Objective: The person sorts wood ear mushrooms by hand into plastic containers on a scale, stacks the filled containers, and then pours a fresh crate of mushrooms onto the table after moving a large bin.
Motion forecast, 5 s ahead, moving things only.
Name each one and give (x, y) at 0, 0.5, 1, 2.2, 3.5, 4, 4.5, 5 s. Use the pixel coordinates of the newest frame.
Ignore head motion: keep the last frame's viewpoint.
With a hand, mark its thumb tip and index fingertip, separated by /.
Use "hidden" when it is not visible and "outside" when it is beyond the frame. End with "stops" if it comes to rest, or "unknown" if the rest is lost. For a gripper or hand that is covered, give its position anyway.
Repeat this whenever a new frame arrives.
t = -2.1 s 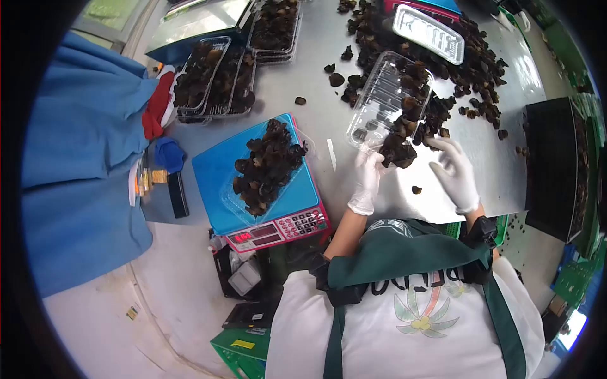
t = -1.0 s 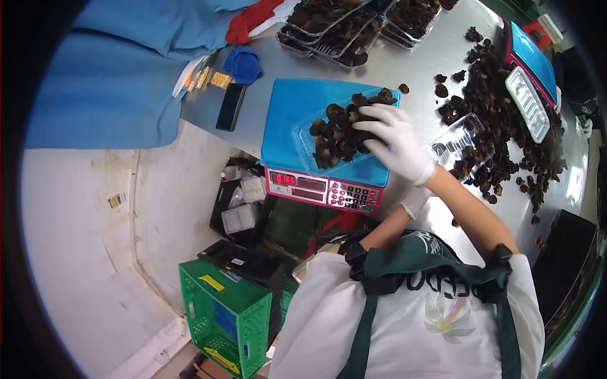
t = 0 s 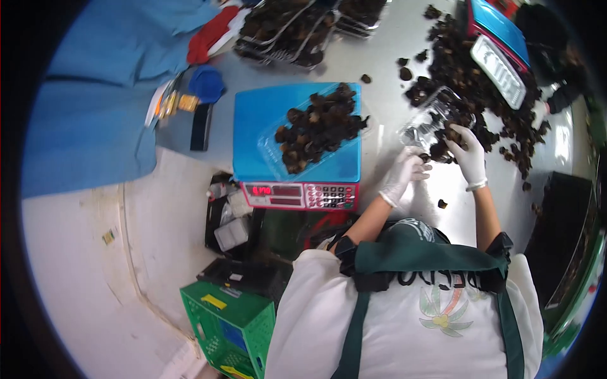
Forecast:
clear plastic tray of mushrooms: (437, 122) (438, 116) (436, 184) (471, 178) (429, 189) stops
clear plastic tray of mushrooms: hidden hidden hidden hidden hidden (484, 81) (447, 157) (447, 157)
stack of empty clear plastic trays: (499, 72) (499, 72) (499, 72) (499, 72) (485, 77) (475, 82) stops
left hand: (416, 162)/(421, 150) (408, 152)/(414, 140) (401, 180)/(411, 178) (469, 166)/(480, 147) (400, 178)/(401, 175) (407, 157)/(412, 143) (460, 127)/(454, 82) (477, 120)/(476, 95)
right hand: (450, 143)/(453, 128) (435, 214)/(442, 191) (485, 129)/(490, 113) (472, 167)/(477, 160) (488, 99)/(489, 97) (518, 129)/(520, 126) (505, 142)/(523, 139) (484, 103)/(481, 101)

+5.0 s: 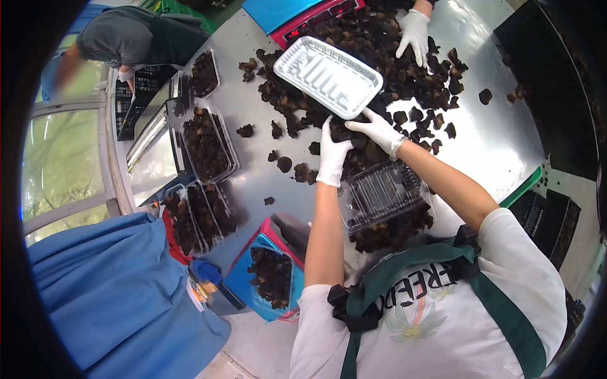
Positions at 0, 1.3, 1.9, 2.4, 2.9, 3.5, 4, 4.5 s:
clear plastic tray of mushrooms: (271, 277) (271, 277) (272, 276) (262, 258) (267, 265) (267, 267) (270, 263) (239, 183)
left hand: (358, 145)/(338, 115) (329, 279)/(325, 274) (270, 309)/(267, 304) (260, 293)/(257, 292) (252, 313)/(253, 312) (210, 333)/(209, 327) (257, 291)/(254, 283) (235, 222)/(233, 211)
right hand: (346, 124)/(349, 109) (363, 242)/(353, 236) (286, 253)/(278, 242) (275, 230)/(263, 220) (271, 229)/(269, 225) (304, 253)/(305, 251) (288, 272)/(294, 264) (253, 183)/(256, 178)

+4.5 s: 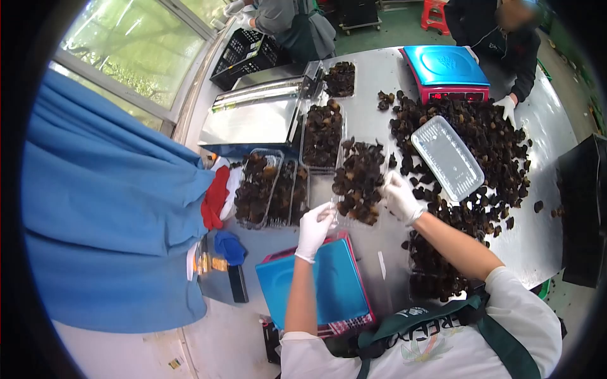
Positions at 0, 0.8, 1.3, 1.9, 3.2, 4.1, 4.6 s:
clear plastic tray of mushrooms: (359, 182) (337, 76) (341, 80) stops
clear plastic tray of mushrooms: (444, 248) (444, 248) (444, 248) (444, 248) (453, 252) (330, 302) (325, 311)
left hand: (331, 215)/(332, 204) (387, 212)/(385, 181) (387, 213)/(385, 181) (406, 267)/(401, 257) (411, 275)/(411, 273) (305, 331)/(303, 328) (270, 365)/(265, 361)
right hand: (381, 188)/(387, 185) (349, 70)/(350, 70) (377, 78)/(374, 79) (494, 263)/(490, 262) (490, 251)/(488, 237) (370, 261)/(362, 249) (314, 289)/(305, 291)

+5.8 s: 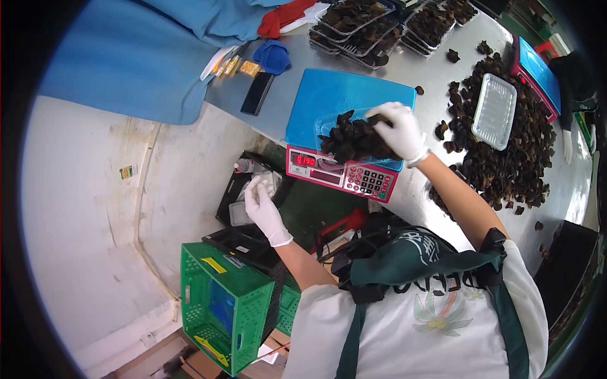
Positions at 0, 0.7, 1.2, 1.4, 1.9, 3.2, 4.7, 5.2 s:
clear plastic tray of mushrooms: (363, 138) (363, 138) (363, 138) (363, 138) (363, 138) (363, 138) (429, 20) (424, 23)
left hand: (260, 185)/(259, 177) (270, 159)/(269, 151) (269, 176)/(268, 170) (268, 169)/(267, 163) (275, 147)/(275, 141) (286, 140)/(285, 134) (406, 16)/(404, 17) (403, 19)/(399, 23)
right hand: (379, 124)/(372, 117) (447, 152)/(445, 141) (408, 133)/(406, 120) (459, 143)/(461, 134) (438, 170)/(436, 164) (444, 184)/(442, 178) (456, 11)/(452, 10) (467, 31)/(465, 32)

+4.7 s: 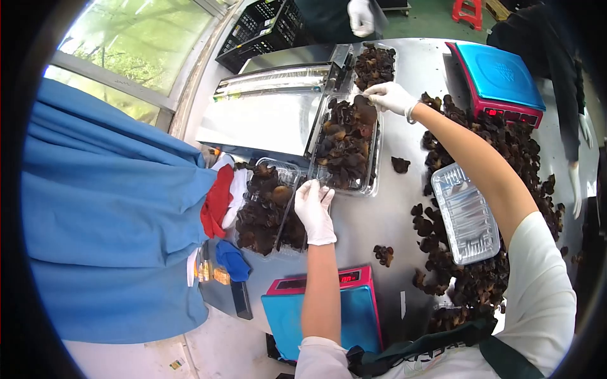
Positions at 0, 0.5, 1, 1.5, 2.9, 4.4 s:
clear plastic tray of mushrooms: (460, 320) (460, 320) (460, 320) (460, 320) (459, 304) (348, 329)
stack of empty clear plastic trays: (466, 213) (466, 213) (466, 213) (466, 213) (466, 213) (399, 232)
left hand: (315, 181)/(313, 181) (313, 190)/(315, 189) (370, 247)/(361, 233) (437, 297)/(434, 286) (415, 317)/(412, 317) (415, 365)/(409, 360)
right hand: (370, 98)/(365, 96) (398, 127)/(397, 126) (400, 284)/(396, 281) (512, 312)/(513, 307) (501, 302)/(503, 293) (407, 276)/(407, 270)

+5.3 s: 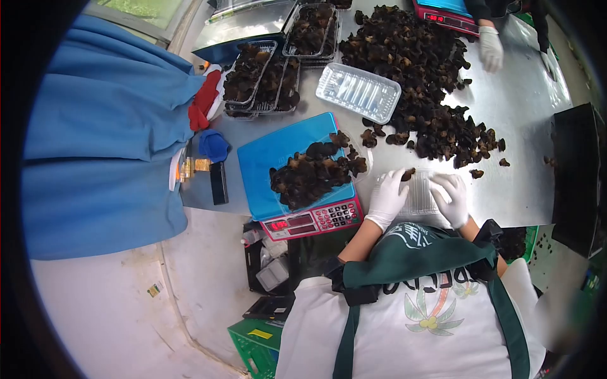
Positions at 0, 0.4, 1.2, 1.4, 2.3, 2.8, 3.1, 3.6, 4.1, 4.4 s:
left hand: (406, 187)/(403, 171) (393, 208)/(390, 194) (461, 235)/(473, 219) (478, 247)/(490, 233) unknown
right hand: (433, 191)/(432, 180) (342, 138)/(332, 129) (493, 255)/(495, 251) (488, 266)/(490, 262) (530, 270)/(529, 266) (527, 309)/(526, 308) (535, 318)/(535, 315) (550, 319)/(551, 317) (559, 308)/(560, 307) (592, 256)/(592, 254)

